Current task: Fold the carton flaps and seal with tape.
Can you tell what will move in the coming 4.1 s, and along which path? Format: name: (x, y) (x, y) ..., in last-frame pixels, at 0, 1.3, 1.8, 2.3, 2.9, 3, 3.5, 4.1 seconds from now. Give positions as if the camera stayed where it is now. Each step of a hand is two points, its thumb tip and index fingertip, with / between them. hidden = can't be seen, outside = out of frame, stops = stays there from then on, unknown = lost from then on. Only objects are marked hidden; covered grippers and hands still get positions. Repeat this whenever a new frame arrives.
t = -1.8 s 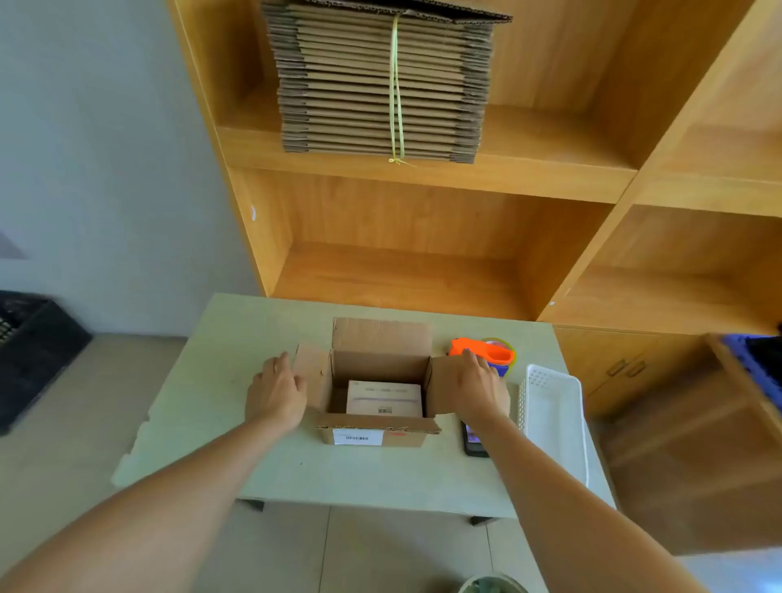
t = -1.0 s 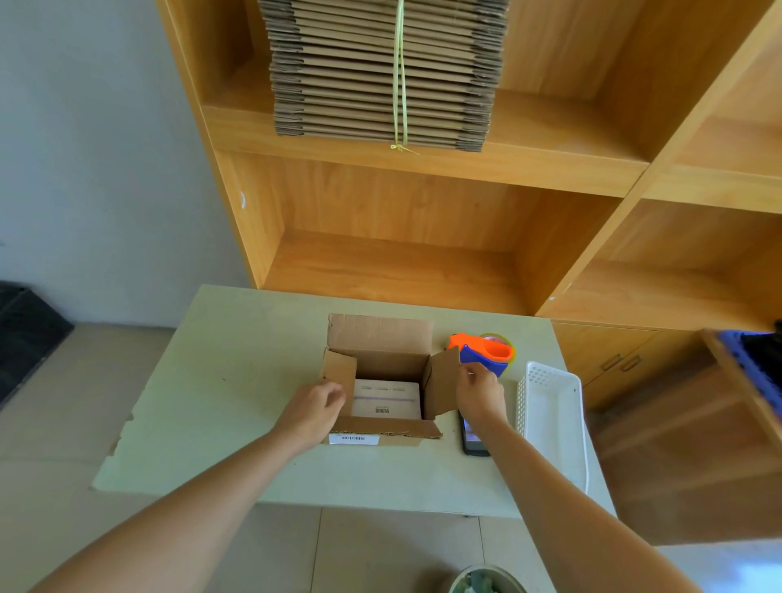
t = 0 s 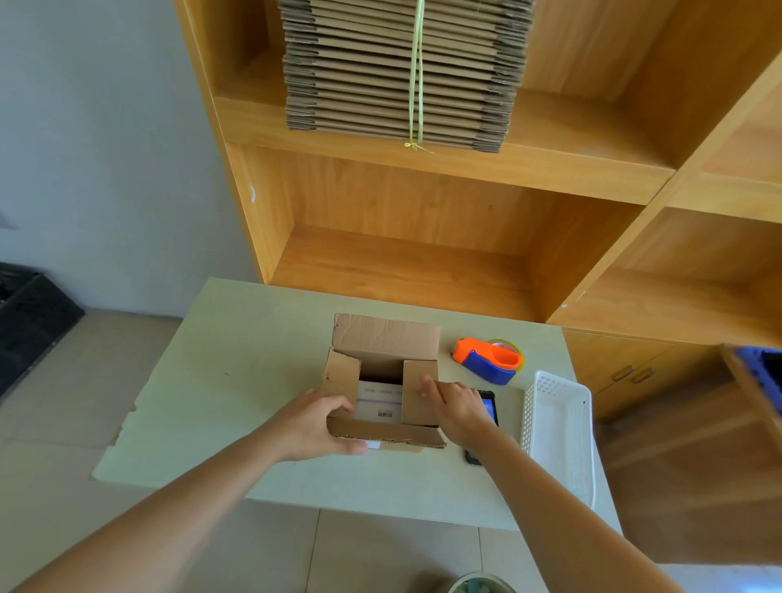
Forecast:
left hand: (364, 441)/(354, 415) (351, 422)/(356, 397) (352, 418)/(358, 394) (353, 417)/(357, 395) (362, 406)/(347, 367) stops
right hand: (428, 381)/(422, 383) (426, 350)/(425, 319) (428, 359)/(423, 345) (413, 411)/(416, 387) (433, 385)/(432, 370) (453, 373)/(454, 359) (494, 361)/(498, 351) (497, 351)/(500, 346)

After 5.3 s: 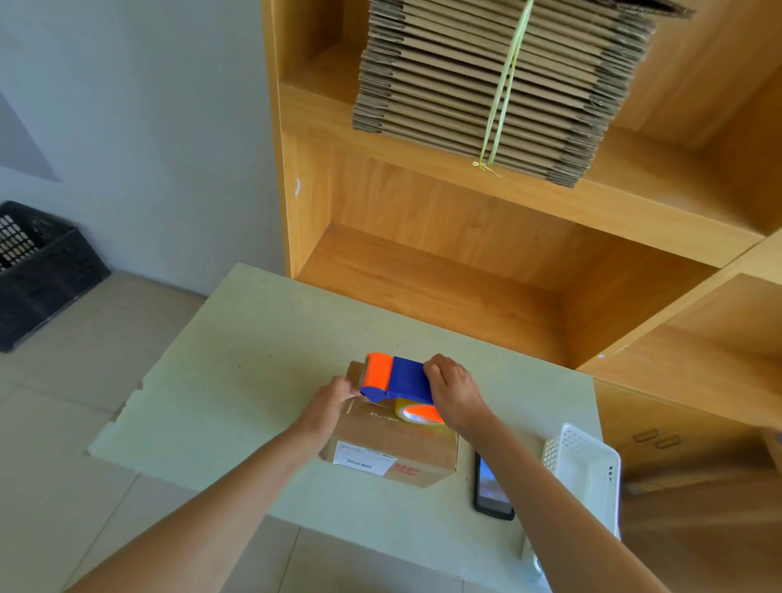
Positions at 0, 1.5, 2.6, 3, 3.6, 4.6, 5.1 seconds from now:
brown cardboard carton: (391, 430) (391, 430) (392, 429) (392, 429) (392, 428) (404, 430) (410, 430)
orange and blue tape dispenser: (406, 385) (437, 398) (432, 401) (430, 404) (429, 403) (428, 402) (442, 406)
left hand: (355, 380)/(375, 396) (336, 374)/(343, 391) (327, 376)/(322, 384) (323, 394)/(316, 401) (336, 402)/(333, 415) (381, 398)/(375, 367) (376, 404)/(377, 370)
right hand: (439, 367)/(431, 381) (440, 373)/(454, 392) (434, 377)/(453, 391) (429, 380)/(450, 392) (429, 380)/(451, 394) (427, 379)/(452, 393) (435, 383)/(457, 394)

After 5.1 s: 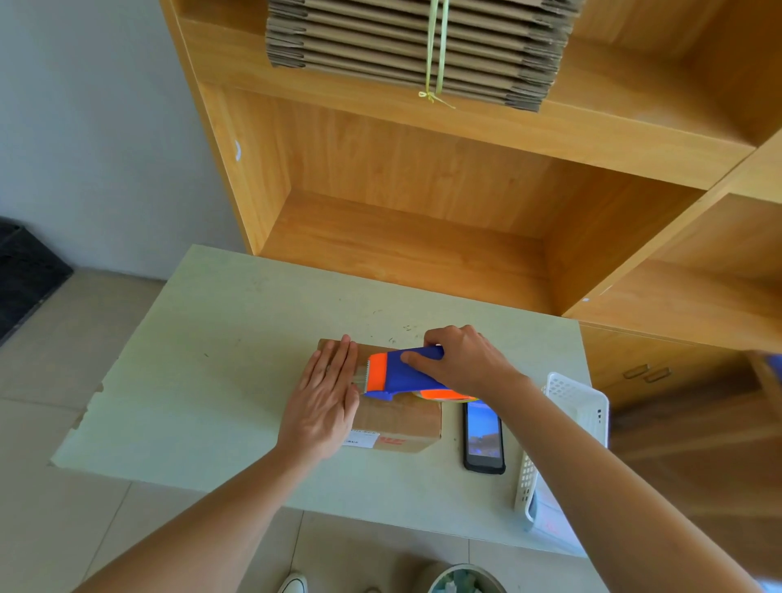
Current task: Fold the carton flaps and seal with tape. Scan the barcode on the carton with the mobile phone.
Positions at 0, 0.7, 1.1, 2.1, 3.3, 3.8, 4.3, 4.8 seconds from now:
brown cardboard carton: (380, 403) (383, 395) (385, 394) (387, 394) (392, 388) (384, 393) (381, 397) (377, 400)
orange and blue tape dispenser: (413, 374) (482, 382) (514, 391) (479, 415) (502, 351) stops
left hand: (346, 380)/(345, 343) (347, 381)/(346, 341) (349, 380)/(346, 340) (352, 382)/(347, 343) (351, 382)/(347, 343) (352, 382)/(348, 343) (354, 382)/(346, 343) (330, 374)/(322, 335)
right hand: (405, 350)/(431, 359) (476, 358)/(496, 368) (511, 370)/(528, 380) (471, 389)/(496, 398) (510, 365)/(515, 357) (440, 363)/(450, 361) (434, 376)/(444, 369) (436, 390)/(440, 377)

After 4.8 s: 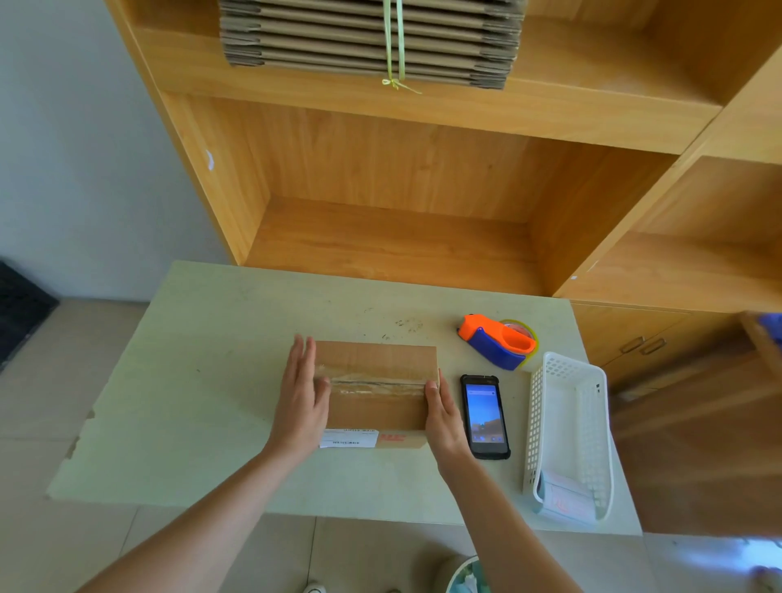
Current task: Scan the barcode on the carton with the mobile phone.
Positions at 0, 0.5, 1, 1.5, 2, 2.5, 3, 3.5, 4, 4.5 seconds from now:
brown cardboard carton: (373, 395) (368, 399) (366, 407) (365, 413) (368, 405) (371, 380) (373, 373) (369, 381) (372, 385) (374, 385)
left hand: (324, 375)/(312, 337) (308, 390)/(305, 368) (306, 388)/(301, 367) (298, 373)/(321, 372) (307, 369)/(321, 368) (330, 374)/(327, 353) (334, 373)/(312, 342) (332, 380)/(309, 349) (361, 405)/(360, 366) (382, 432)/(379, 391)
right hand: (432, 379)/(436, 367) (443, 390)/(442, 375) (438, 420)/(428, 386) (448, 383)/(429, 377) (440, 386)/(436, 375) (423, 390)/(436, 366) (418, 384)/(442, 362) (418, 387)/(441, 363) (418, 389)/(442, 364) (465, 403)/(489, 387)

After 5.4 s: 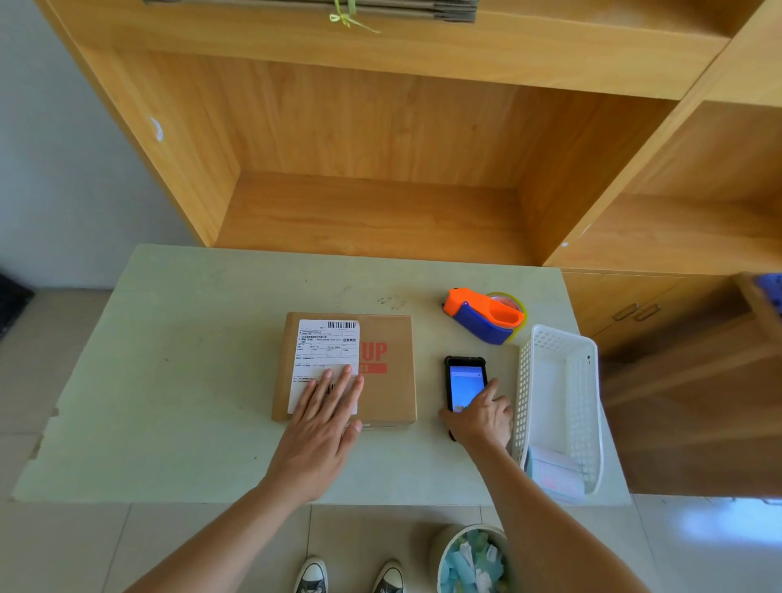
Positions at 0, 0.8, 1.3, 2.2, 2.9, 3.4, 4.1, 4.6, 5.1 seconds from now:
black mobile phone: (467, 391) (440, 359) (389, 369) (359, 384) (350, 408) (325, 448) (304, 458) (309, 465) (321, 438)
left hand: (355, 417)/(356, 374) (355, 409)/(354, 366) (351, 355)/(376, 360) (342, 365)/(367, 364) (323, 388)/(347, 389) (293, 436)/(319, 432) (265, 452)/(297, 447) (271, 457)/(303, 453) (285, 432)/(316, 425)
right hand: (446, 413)/(495, 382) (413, 383)/(477, 336) (363, 401)/(408, 345) (398, 340)/(353, 351) (375, 388)/(332, 382) (346, 429)/(297, 434) (323, 448)/(281, 442) (332, 451)/(284, 449) (350, 418)/(321, 415)

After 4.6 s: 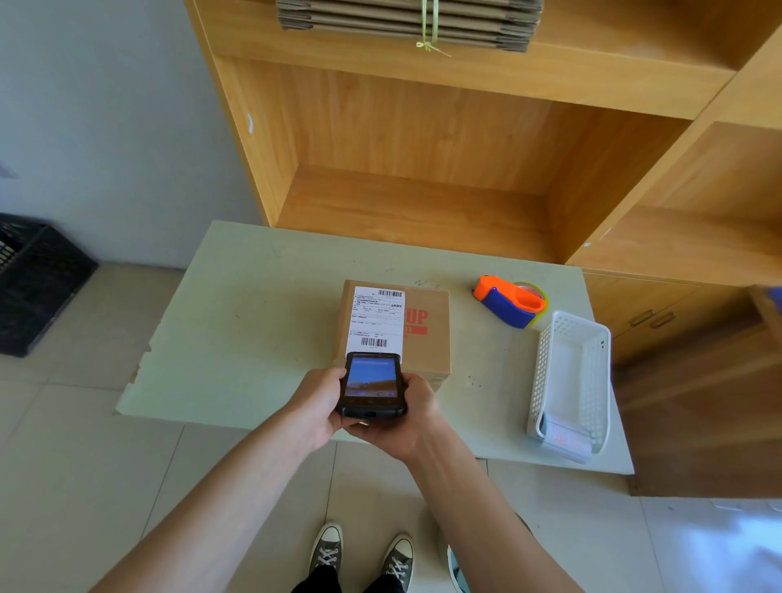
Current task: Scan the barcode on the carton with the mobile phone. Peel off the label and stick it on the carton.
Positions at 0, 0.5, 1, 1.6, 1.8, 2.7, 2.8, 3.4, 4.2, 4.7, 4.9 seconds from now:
black mobile phone: (373, 385) (381, 367) (397, 331) (439, 319) (461, 325) (491, 365) (487, 368) (483, 375) stops
left hand: (344, 375)/(368, 375) (356, 358)/(379, 356) (376, 330)/(396, 327) (397, 331)/(399, 304) (392, 345)/(390, 314) (377, 367)/(378, 333) (377, 367)/(378, 332) (377, 367)/(379, 332) (436, 372)/(438, 348) (538, 421)/(543, 403) (540, 428)/(541, 426)
right hand: (389, 379)/(354, 371) (404, 355)/(379, 353) (380, 353)/(410, 311) (416, 343)/(456, 304) (438, 348)/(478, 313) (467, 376)/(508, 366) (464, 378)/(505, 370) (465, 384)/(500, 376) (503, 374)/(524, 354) (581, 413)/(598, 401) (596, 432)/(602, 427)

